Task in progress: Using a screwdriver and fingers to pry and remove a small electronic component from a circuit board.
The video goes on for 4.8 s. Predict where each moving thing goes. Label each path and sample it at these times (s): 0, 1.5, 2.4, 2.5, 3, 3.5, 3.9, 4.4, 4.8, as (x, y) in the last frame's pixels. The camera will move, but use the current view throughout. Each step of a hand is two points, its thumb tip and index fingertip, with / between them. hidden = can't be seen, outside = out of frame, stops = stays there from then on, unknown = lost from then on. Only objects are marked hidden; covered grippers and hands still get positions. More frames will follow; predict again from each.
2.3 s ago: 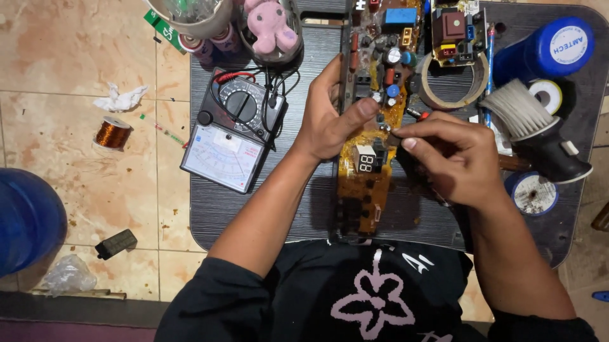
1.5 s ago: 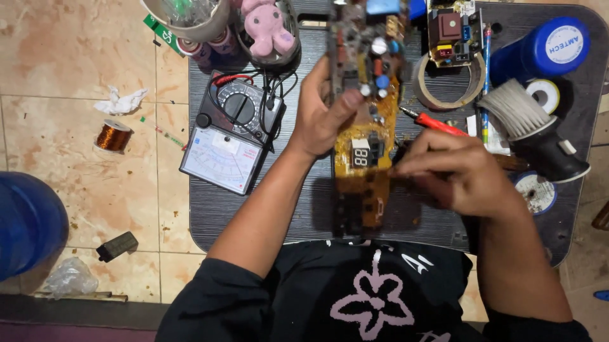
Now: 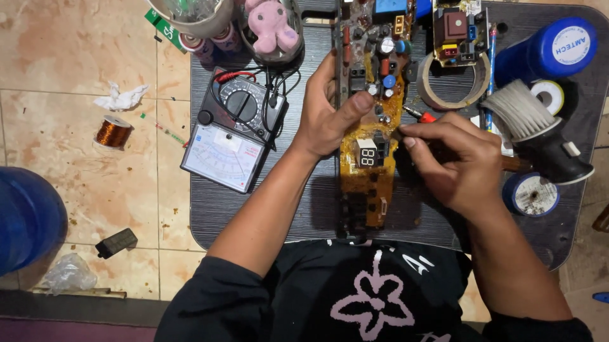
small flat metal blade: (397, 135) (393, 139) (395, 142) (395, 142) (397, 145) (401, 160) (405, 159) (411, 164) (410, 149)
left hand: (367, 101)/(367, 58) (377, 109)/(376, 67) (379, 109)/(377, 67) (378, 109)/(379, 68) (378, 110)/(379, 71) (375, 107)/(376, 66) (376, 111)/(376, 70) (379, 111)/(379, 71) (364, 91)/(366, 72)
right hand: (408, 135)/(405, 129) (404, 142)/(398, 135) (408, 142)/(401, 136) (408, 142)/(400, 134) (411, 151)/(405, 136) (415, 161)/(409, 152) (419, 157)/(414, 150) (434, 167)/(426, 158) (456, 140)/(465, 123)

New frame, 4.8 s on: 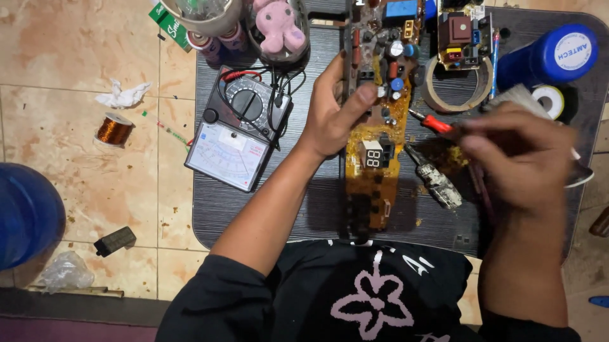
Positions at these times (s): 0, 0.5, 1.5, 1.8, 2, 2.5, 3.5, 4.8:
small flat metal blade: (414, 150) (413, 132) (400, 139) (399, 141) (399, 145) (396, 158) hidden (398, 138)
left hand: (371, 91)/(373, 73) (374, 94)/(377, 70) (378, 97)/(378, 63) (381, 99)/(381, 65) (379, 100)/(379, 64) (374, 94)/(374, 62) (374, 91)/(370, 72) (380, 96)/(375, 72)
right hand: (460, 142)/(469, 125) (427, 130)/(425, 120) (415, 139)/(410, 134) (417, 143)/(407, 136) (417, 147)/(408, 140) (416, 165)/(404, 155) (441, 141)/(443, 139) (412, 144)/(406, 133)

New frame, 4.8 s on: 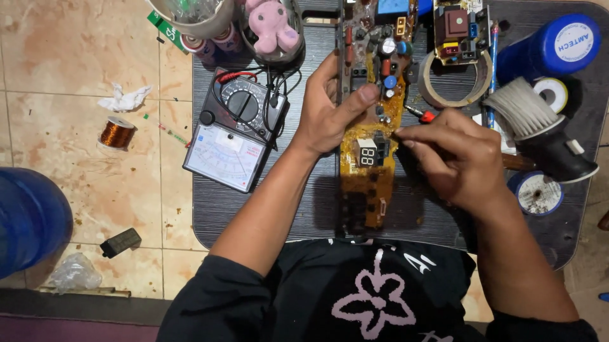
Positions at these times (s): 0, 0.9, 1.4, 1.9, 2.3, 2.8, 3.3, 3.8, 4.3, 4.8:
small flat metal blade: (394, 136) (390, 144) (391, 154) (399, 163) (405, 150) (411, 134) (408, 130) (409, 130) (402, 130) (398, 134)
left hand: (373, 94)/(370, 70) (377, 97)/(373, 75) (373, 91)/(368, 68) (372, 91)/(366, 69) (364, 80)/(358, 73) (371, 83)/(365, 67) stops
right hand: (409, 142)/(402, 130) (408, 145)/(397, 140) (409, 159)/(398, 152) (422, 176)/(411, 161) (451, 175)/(447, 165) (428, 131)/(424, 119) (422, 129)/(418, 118) (424, 128)/(418, 118) (411, 135)/(408, 122) (408, 142)/(404, 129)

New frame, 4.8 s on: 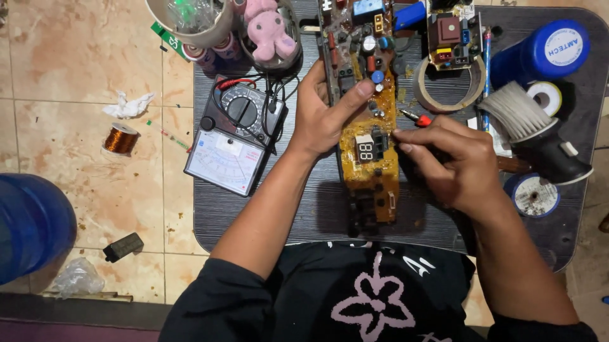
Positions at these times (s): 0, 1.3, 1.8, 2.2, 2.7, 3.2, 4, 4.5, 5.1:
small flat metal blade: (393, 138) (404, 136) (395, 141) (388, 139) (391, 138) (400, 136) (406, 146) (391, 146) (389, 145)
left hand: (369, 88)/(358, 73) (364, 85)/(355, 80) (355, 82)/(349, 76) (357, 85)/(349, 74) (363, 85)/(351, 74) (366, 87)/(355, 70) (365, 83)/(360, 80) (367, 87)/(363, 77) (374, 90)/(367, 71)
right hand: (404, 145)/(399, 132) (414, 141)/(413, 123) (397, 153)/(407, 145) (391, 144)/(395, 149) (399, 141)/(401, 146) (410, 136)/(409, 142) (430, 141)/(419, 138) (410, 139)/(400, 140) (411, 146)/(397, 137)

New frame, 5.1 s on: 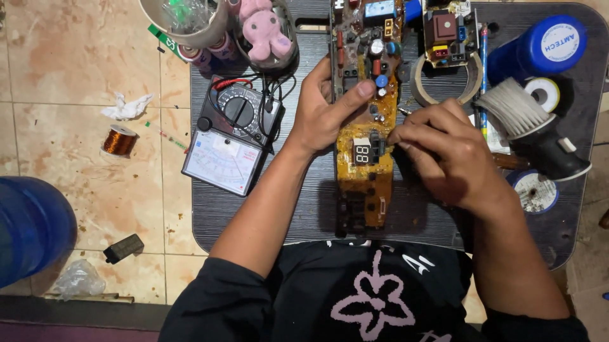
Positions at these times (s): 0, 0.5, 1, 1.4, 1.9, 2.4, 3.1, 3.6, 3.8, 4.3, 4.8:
small flat metal blade: (386, 143) (389, 152) (397, 163) (399, 139) (391, 136) (391, 141) (390, 147) (393, 149) (391, 152) (387, 163) (389, 174)
left hand: (370, 88)/(364, 69) (370, 89)/(364, 70) (368, 89)/(359, 82) (365, 85)/(358, 80) (349, 72)/(359, 65) stops
right hand: (408, 143)/(394, 134) (405, 149)/(393, 142) (415, 165)/(404, 158) (409, 136)/(406, 129) (402, 142)/(404, 138) (402, 152)/(406, 152) (404, 159)/(403, 159) (405, 163)/(418, 174) (405, 163)/(405, 167) (404, 180)/(400, 177) (407, 186)/(406, 187)

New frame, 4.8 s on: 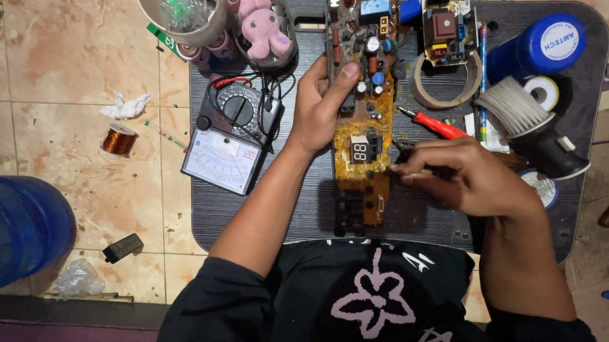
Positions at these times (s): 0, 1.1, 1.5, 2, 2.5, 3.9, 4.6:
small flat metal blade: (388, 172) (389, 151) (387, 148) (385, 149) (383, 153) (387, 152) (381, 158)
right hand: (407, 184)/(405, 185) (402, 162)/(403, 160) (402, 157)/(398, 151) (399, 161)/(400, 158) (392, 164)/(392, 160) (403, 158)/(395, 152) (396, 167)/(397, 165)

